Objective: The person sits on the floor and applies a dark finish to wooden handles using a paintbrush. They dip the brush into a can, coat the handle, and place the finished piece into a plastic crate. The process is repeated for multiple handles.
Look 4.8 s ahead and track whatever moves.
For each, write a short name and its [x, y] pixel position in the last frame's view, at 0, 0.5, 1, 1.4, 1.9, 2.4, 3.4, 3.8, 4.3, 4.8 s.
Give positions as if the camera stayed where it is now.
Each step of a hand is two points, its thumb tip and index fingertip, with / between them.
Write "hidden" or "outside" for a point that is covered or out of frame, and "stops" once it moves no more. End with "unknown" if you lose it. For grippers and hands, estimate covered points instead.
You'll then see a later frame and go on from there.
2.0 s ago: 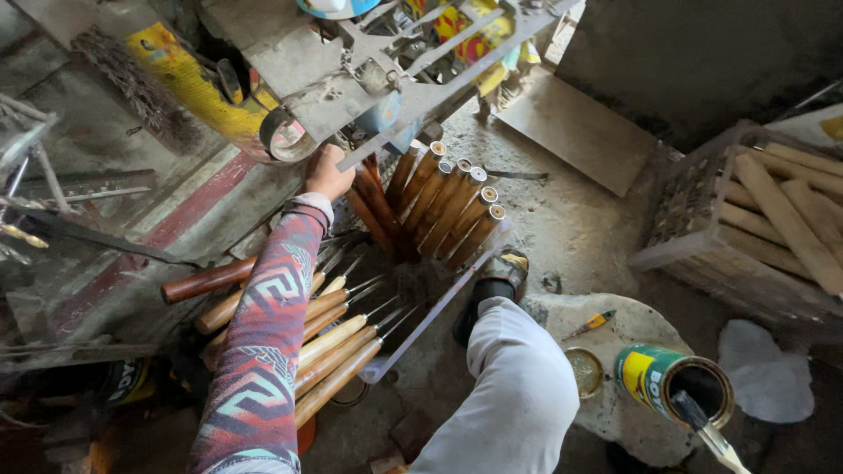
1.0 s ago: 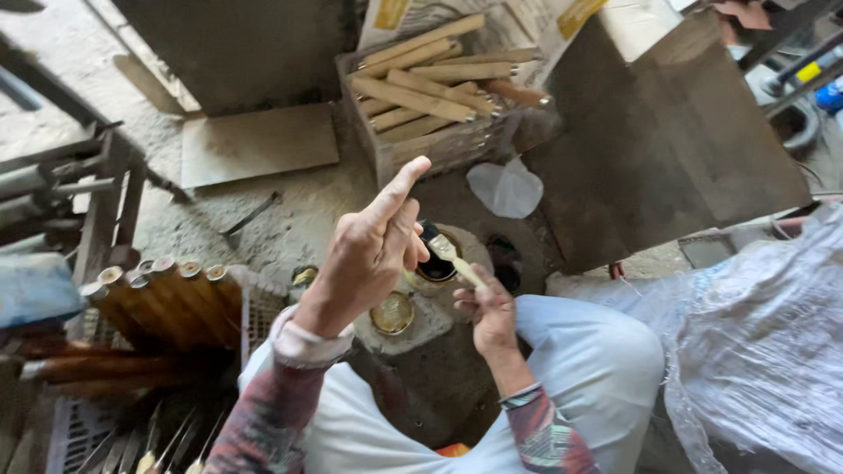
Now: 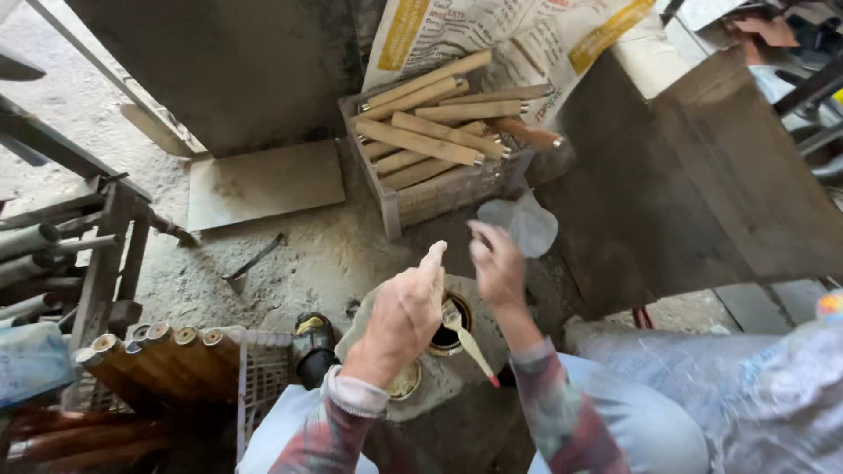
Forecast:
paintbrush with cream, red-tipped handle: [468, 341] [468, 341] [468, 341] [468, 341] [468, 341] [468, 341] [491, 345] [507, 365] [456, 337] [450, 336]
wooden handle with metal ferrule: [418, 142] [418, 142] [413, 150] [350, 271] [418, 370] [411, 368] [413, 352] [403, 314] [400, 345] [394, 345]
left hand: [440, 276]/[444, 244] [432, 295]/[434, 255] [414, 269]/[415, 224] [420, 271]/[420, 226] [434, 366]/[430, 334] [440, 381]/[431, 345] [453, 367]/[431, 330] [446, 323]/[418, 314] [436, 351]/[415, 342] [430, 345]/[412, 341]
right hand: [477, 244]/[475, 227] [456, 166]/[459, 143] [444, 181]/[455, 170] [442, 292]/[430, 266] [435, 382]/[426, 337] [511, 358]/[508, 330] [519, 361]/[512, 333] [537, 351]/[527, 341] [458, 324]/[460, 316] [448, 320]/[447, 313]

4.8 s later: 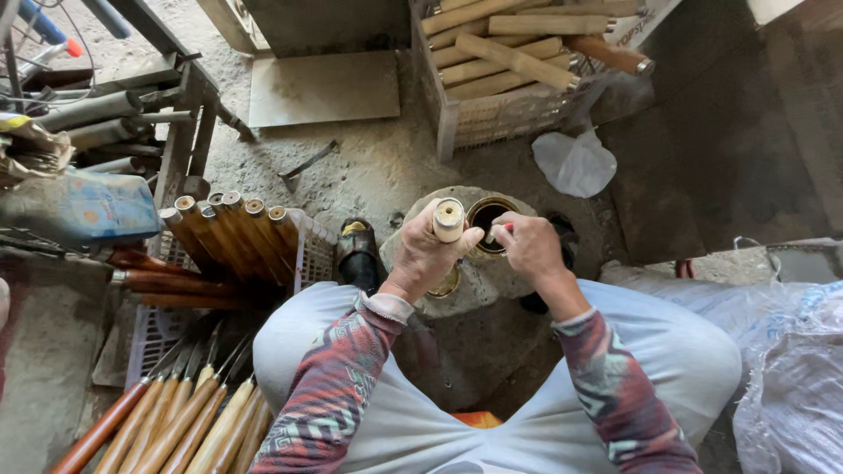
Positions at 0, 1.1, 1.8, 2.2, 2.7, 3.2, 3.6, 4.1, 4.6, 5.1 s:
paintbrush with cream, red-tipped handle: [498, 232] [545, 256] [549, 257] [553, 254] [547, 250] [533, 254] [535, 245] [637, 255] [601, 220] [584, 214]
wooden handle with metal ferrule: [447, 225] [480, 194] [508, 185] [502, 195] [499, 194] [501, 192] [502, 187] [505, 188] [504, 196] [505, 196]
left hand: [480, 233]/[463, 226] [535, 196]/[513, 185] [546, 189]/[526, 181] [527, 206]/[509, 173] [519, 208]/[508, 176] [522, 209]/[507, 170] [519, 205]/[503, 166] [524, 209]/[510, 167] [523, 213]/[513, 194] [523, 215]/[515, 189]
right hand: [493, 227]/[493, 221] [542, 250]/[544, 247] [542, 253]/[539, 245] [546, 252]/[541, 246] [549, 245]/[543, 238] [541, 249]/[536, 245] [543, 246]/[539, 239] [696, 276]/[670, 253] [672, 230]/[659, 220] [650, 222]/[638, 213]

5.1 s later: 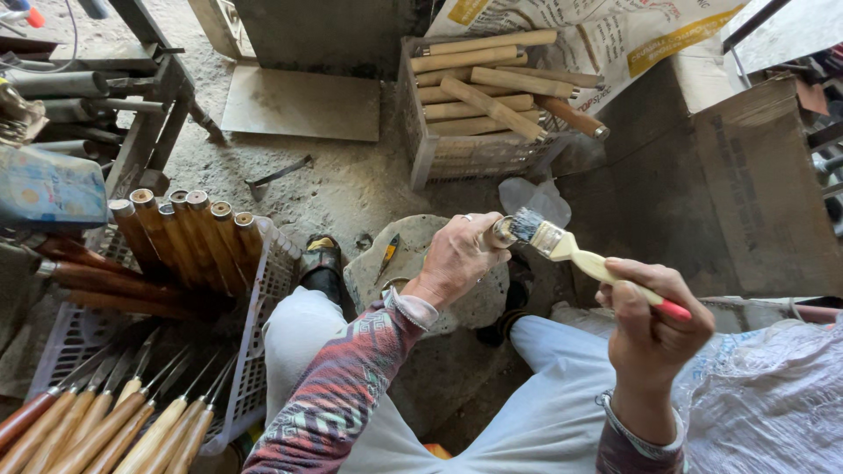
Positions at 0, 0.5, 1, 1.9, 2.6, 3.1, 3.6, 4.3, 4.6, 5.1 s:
paintbrush with cream, red-tipped handle: [590, 262] [583, 259] [589, 260] [571, 261] [582, 260] [585, 254] [583, 261] [609, 244] [596, 242] [602, 242]
right hand: [626, 278]/[615, 268] [621, 275]/[610, 263] [624, 277]/[615, 263] [604, 277]/[595, 268] [618, 276]/[606, 268] [618, 266]/[607, 260] [611, 272]/[604, 263] [671, 251]/[645, 251] [657, 238]/[631, 247] [665, 236]/[634, 250]

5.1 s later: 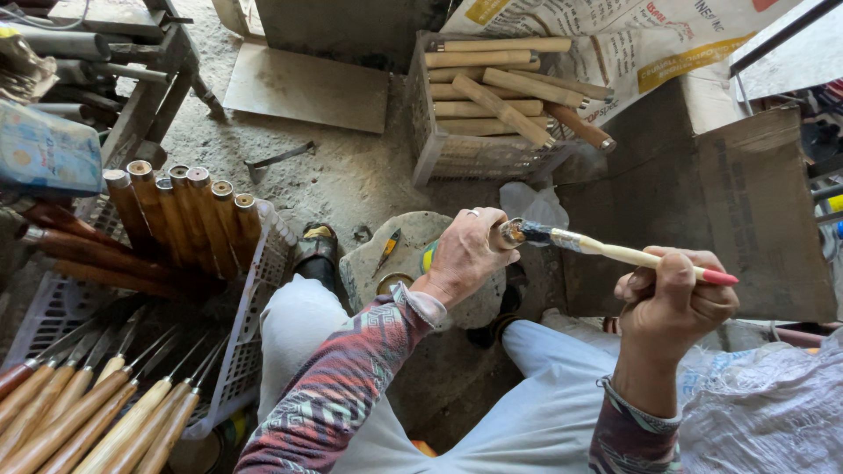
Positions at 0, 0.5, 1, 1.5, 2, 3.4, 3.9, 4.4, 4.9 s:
paintbrush with cream, red-tipped handle: [616, 253] [623, 250] [606, 245] [614, 239] [616, 291] [581, 312] [566, 311] [540, 309] [505, 280]
left hand: [515, 257]/[506, 228] [516, 257]/[505, 229] [514, 257]/[505, 224] [512, 256]/[505, 224] [512, 257]/[503, 220] [508, 242]/[501, 206] [504, 242]/[503, 209] [508, 243]/[506, 215] [509, 238]/[505, 216]
right hand: [681, 251]/[649, 263] [689, 250]/[655, 261] [670, 244]/[638, 254] [671, 243]/[642, 250] [680, 308]/[650, 307] [614, 331]/[603, 319] [596, 330]/[589, 316] [561, 312]/[559, 304] [503, 277]/[506, 272]

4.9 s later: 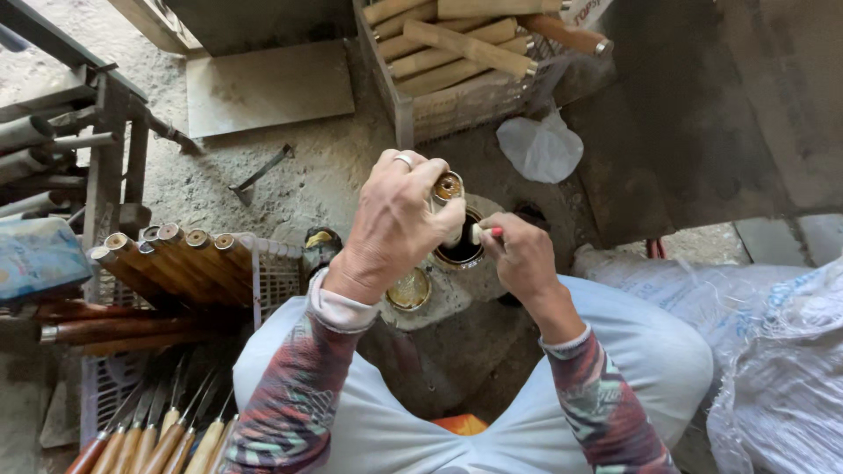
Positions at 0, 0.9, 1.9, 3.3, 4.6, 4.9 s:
paintbrush with cream, red-tipped handle: [483, 233] [494, 245] [484, 244] [524, 262] [483, 241] [525, 246]
wooden handle with metal ferrule: [448, 207] [448, 226] [460, 198] [467, 220] [464, 216] [471, 218]
left hand: [452, 200]/[442, 176] [447, 233]/[445, 194] [471, 195]/[455, 175] [475, 223]/[468, 195] [464, 224]/[468, 185] [467, 226]/[473, 187]
right hand: [480, 231]/[482, 224] [508, 239]/[498, 236] [488, 242]/[486, 239] [537, 274]/[540, 259] [488, 239]/[484, 237] [544, 246]/[533, 239]

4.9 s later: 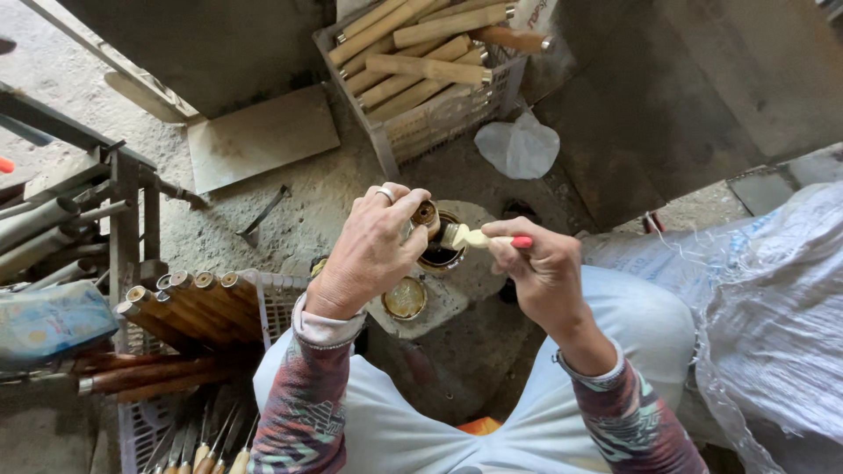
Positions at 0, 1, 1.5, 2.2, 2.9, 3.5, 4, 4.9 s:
paintbrush with cream, red-tipped handle: [479, 238] [461, 242] [454, 241] [479, 236] [488, 234] [447, 231] [468, 230] [481, 233]
left hand: [424, 229]/[425, 193] [418, 233]/[425, 198] [412, 234]/[424, 198] [434, 239]/[431, 204] [423, 237]/[433, 202] [405, 228]/[420, 195] [413, 231]/[426, 196] [401, 235]/[438, 197]
right hand: [496, 236]/[486, 231] [466, 242]/[463, 235] [456, 236]/[454, 231] [491, 229]/[483, 225] [501, 228]/[495, 224] [443, 235]/[443, 227] [478, 224]/[469, 220] [495, 229]/[486, 225]

